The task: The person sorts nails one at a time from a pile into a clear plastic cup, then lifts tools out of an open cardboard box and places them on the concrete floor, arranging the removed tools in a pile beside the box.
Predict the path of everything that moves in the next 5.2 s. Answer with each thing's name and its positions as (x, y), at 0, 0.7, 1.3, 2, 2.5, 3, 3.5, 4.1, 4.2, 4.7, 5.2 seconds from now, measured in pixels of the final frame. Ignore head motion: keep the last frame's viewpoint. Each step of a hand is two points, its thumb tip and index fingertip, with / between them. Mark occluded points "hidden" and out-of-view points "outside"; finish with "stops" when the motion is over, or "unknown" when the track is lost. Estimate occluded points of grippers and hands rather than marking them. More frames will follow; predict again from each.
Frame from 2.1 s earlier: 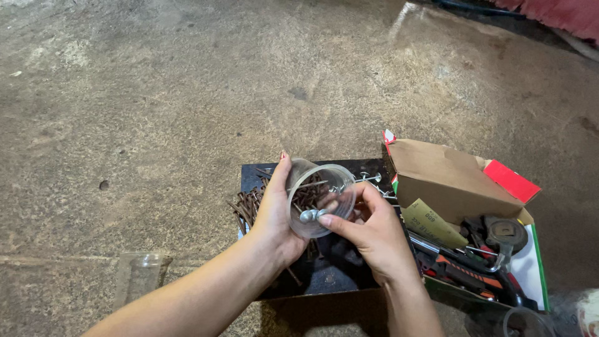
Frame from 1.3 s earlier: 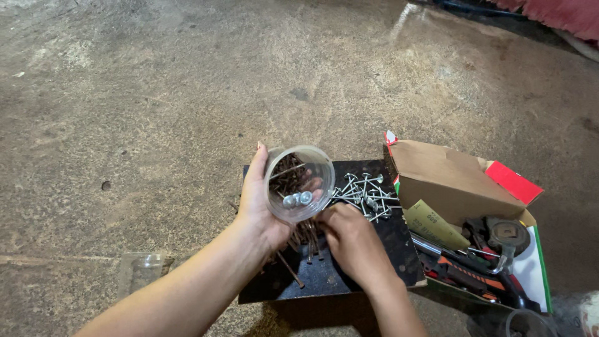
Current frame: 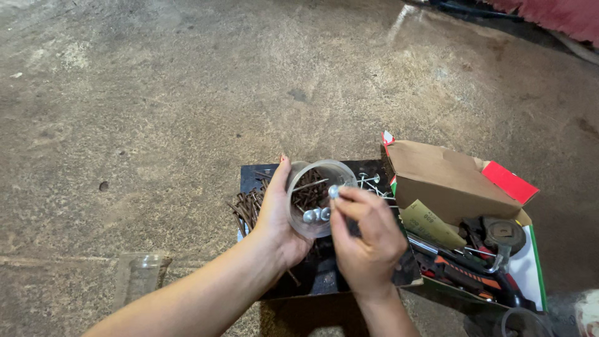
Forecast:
clear plastic cup: (320, 197) (312, 192) (303, 183) (311, 192) (316, 192) (317, 193) (319, 199) (318, 197) (314, 195) (297, 181) (296, 180)
silver roofing nail: (333, 192) (324, 199) (317, 191) (324, 199) hidden hidden hidden hidden (330, 204) (313, 187) (312, 186)
silver roofing nail: hidden hidden (364, 209) (354, 198) (324, 203) (298, 208) (299, 210) (297, 206) (292, 203) (277, 190) (276, 190)
left hand: (282, 161)/(323, 172) (270, 156)/(312, 164) (259, 151)/(300, 160) (272, 155)/(316, 164) (280, 158)/(322, 174) (284, 159)/(327, 173) (283, 160)/(325, 175) (284, 162)/(323, 173) (281, 160)/(320, 167) (258, 150)/(299, 157) (257, 151)/(296, 158)
right hand: (333, 204)/(340, 202) (341, 224)/(331, 207) (364, 219)/(372, 212) (367, 220)/(365, 211) (306, 226)/(301, 214) (304, 219)/(313, 212) (332, 202)/(338, 193) (319, 204)/(337, 199) (362, 185)/(370, 190) (357, 207)/(361, 197) (337, 197)/(340, 188)

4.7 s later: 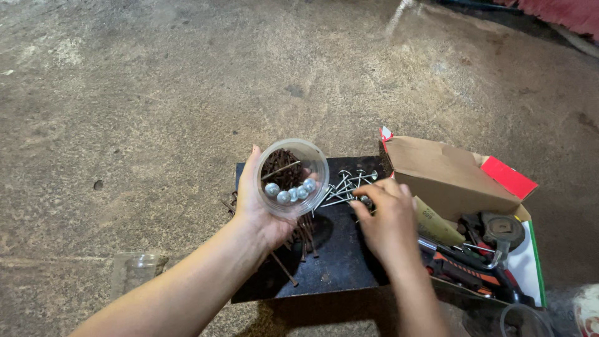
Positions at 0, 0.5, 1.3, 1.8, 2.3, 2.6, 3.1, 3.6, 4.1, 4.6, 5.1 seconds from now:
clear plastic cup: (292, 179) (291, 178) (302, 184) (306, 188) (311, 190) (312, 191) (299, 180) (282, 170) (293, 182) (300, 185) (300, 185)
silver roofing nail: (271, 189) (270, 189) (280, 195) (286, 198) (291, 201) (293, 201) (276, 190) (261, 181) (272, 191) (278, 194) (279, 194)
silver roofing nail: hidden (326, 197) (340, 192) (315, 197) (306, 204) (302, 204) (291, 192) (275, 182) (286, 193) (291, 199) (291, 199)
silver roofing nail: hidden hidden hidden hidden hidden hidden hidden hidden (351, 182) (317, 185) (312, 192)
left hand: (251, 148)/(294, 154) (250, 149)/(291, 155) (263, 153)/(305, 157) (269, 154)/(312, 159) (275, 157)/(315, 165) (278, 158)/(317, 166) (258, 154)/(297, 155) (240, 144)/(284, 145) (253, 149)/(293, 155) (261, 154)/(302, 158) (260, 153)/(304, 159)
right hand: (353, 205)/(357, 194) (333, 195)/(336, 186) (338, 200)/(346, 182) (315, 212)/(319, 193) (313, 205)/(309, 191) (304, 210)/(312, 196) (372, 192)/(377, 182) (312, 195)/(302, 179) (364, 184)/(371, 181) (318, 196)/(324, 197) (306, 211)/(313, 208)

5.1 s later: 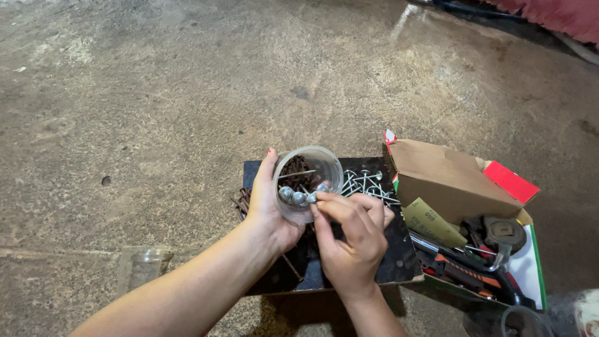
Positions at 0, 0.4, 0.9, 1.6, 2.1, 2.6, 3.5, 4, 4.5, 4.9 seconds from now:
clear plastic cup: (307, 184) (310, 187) (302, 182) (293, 179) (309, 186) (316, 195) (317, 196) (319, 195) (305, 184) (306, 190)
silver roofing nail: (285, 193) (288, 195) (280, 191) (272, 188) (287, 194) (294, 202) (296, 204) (296, 201) (285, 194) (285, 198)
silver roofing nail: (298, 198) (301, 200) (292, 196) (284, 192) (300, 199) (306, 208) (309, 209) (308, 207) (297, 198) (297, 203)
silver roofing nail: (320, 190) (311, 194) (302, 185) (293, 181) (309, 188) (315, 198) (318, 199) (318, 197) (305, 187) (305, 193)
silver roofing nail: hidden hidden hidden hidden (351, 183) (337, 188) (331, 186) (331, 182) (318, 172) (317, 177)
left hand: (269, 152)/(311, 159) (274, 154)/(308, 162) (264, 151)/(304, 154) (256, 149)/(295, 152) (272, 153)/(313, 159) (281, 160)/(320, 168) (284, 161)/(321, 171) (283, 159)/(324, 165) (268, 152)/(308, 158) (268, 157)/(310, 163)
right hand: (313, 209)/(320, 205) (312, 203)/(317, 198) (378, 184)/(384, 181) (353, 205)/(354, 198) (363, 198)/(368, 189) (348, 207)/(349, 192) (338, 198)/(343, 183) (358, 182)/(372, 183) (352, 206)/(354, 193) (330, 206)/(334, 196)

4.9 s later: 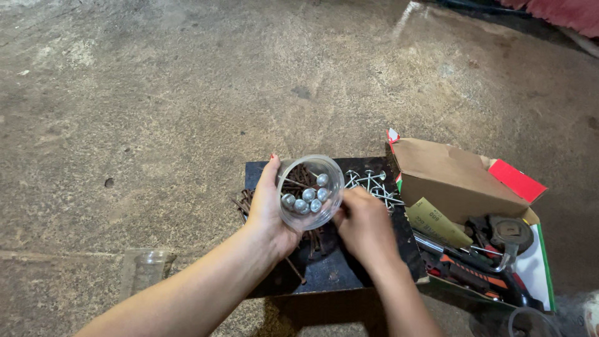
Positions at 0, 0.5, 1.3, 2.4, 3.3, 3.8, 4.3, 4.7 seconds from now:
clear plastic cup: (310, 192) (319, 198) (329, 201) (314, 191) (316, 193) stops
silver roofing nail: (288, 200) (299, 205) (306, 208) (292, 199) (294, 202) hidden hidden hidden
silver roofing nail: (300, 205) (311, 211) (318, 215) (304, 205) (306, 207) hidden hidden hidden
silver roofing nail: (309, 195) (319, 201) (327, 204) (313, 194) (315, 196) hidden hidden hidden
silver roofing nail: (321, 179) (332, 187) hidden hidden hidden hidden hidden hidden
silver roofing nail: hidden (346, 184) (339, 182) (322, 172) (324, 173) hidden hidden hidden
silver roofing nail: hidden hidden hidden (381, 216) (396, 205) (304, 201) stops
left hand: (271, 158)/(314, 165) (285, 163)/(325, 171) (293, 164)/(333, 175) (278, 157)/(318, 163) (282, 158)/(320, 165) (290, 159)/(325, 177) (290, 160)/(330, 174) (289, 161)/(326, 178)
right hand: (334, 208)/(338, 198) (358, 197)/(362, 182) (344, 188)/(370, 177) (397, 218)/(398, 199) (391, 216)/(396, 200) (303, 206)/(311, 188) (309, 205)/(314, 196) (306, 199)/(312, 192)

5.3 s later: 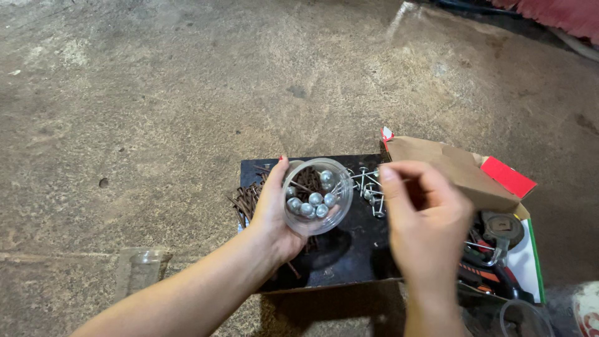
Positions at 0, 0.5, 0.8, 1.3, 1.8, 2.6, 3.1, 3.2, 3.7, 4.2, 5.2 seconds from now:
clear plastic cup: (316, 196) (308, 191) (308, 192) (315, 199) (314, 194) (297, 180) (297, 180) (296, 179) (311, 177) (337, 186) (336, 185)
silver roofing nail: (326, 175) (316, 171) (318, 172) hidden hidden (306, 160) (305, 161) (305, 160) (319, 159) (346, 167) hidden
silver roofing nail: hidden (380, 213) (381, 207) (300, 191) (296, 192) (274, 171) (274, 172) (274, 170) (288, 169) (312, 178) hidden
silver roofing nail: hidden hidden hidden hidden hidden hidden hidden hidden (351, 188) (395, 170) (333, 184)
left hand: (283, 160)/(323, 167) (273, 157)/(313, 162) (274, 157)/(315, 163) (282, 162)/(321, 176) (284, 164)/(321, 179) (261, 149)/(300, 151) (261, 150)/(299, 153) (261, 149)/(300, 153) (278, 146)/(318, 148) (300, 157)/(339, 158) (302, 160)/(342, 163)
right hand: (386, 172)/(387, 171) (378, 219)/(388, 207) (381, 220)/(385, 217) (317, 205)/(308, 196) (300, 197)/(306, 187) (372, 191)/(374, 184) (348, 181)/(354, 175) (346, 180)/(353, 173) (352, 173)/(357, 170) (402, 172)/(412, 170) (352, 201)/(344, 186)

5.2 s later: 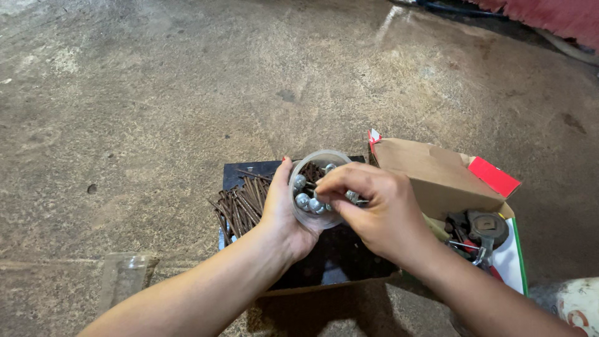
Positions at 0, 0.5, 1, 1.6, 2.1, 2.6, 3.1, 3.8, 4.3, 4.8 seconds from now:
clear plastic cup: (320, 187) (320, 191) (318, 192) (316, 193) (297, 182) (289, 177) (297, 181) (309, 187) (308, 188) (295, 179)
silver roofing nail: hidden hidden hidden hidden hidden hidden (346, 154) (312, 176) (301, 187) hidden
left hand: (286, 163)/(326, 165) (288, 164)/(327, 168) (287, 168)/(326, 173) (289, 162)/(329, 166) (261, 145)/(302, 152) (255, 150)/(293, 151) (263, 152)/(304, 156) (278, 156)/(319, 162) (277, 157)/(319, 164) (260, 151)/(299, 152)
right hand: (331, 202)/(323, 188) (321, 203)/(310, 186) (314, 201)/(312, 188) (323, 201)/(315, 188) (366, 184)/(366, 177) (338, 200)/(338, 185) (358, 163)/(357, 156) (318, 187)/(320, 170) (309, 188)/(303, 176) (341, 155)/(341, 149)

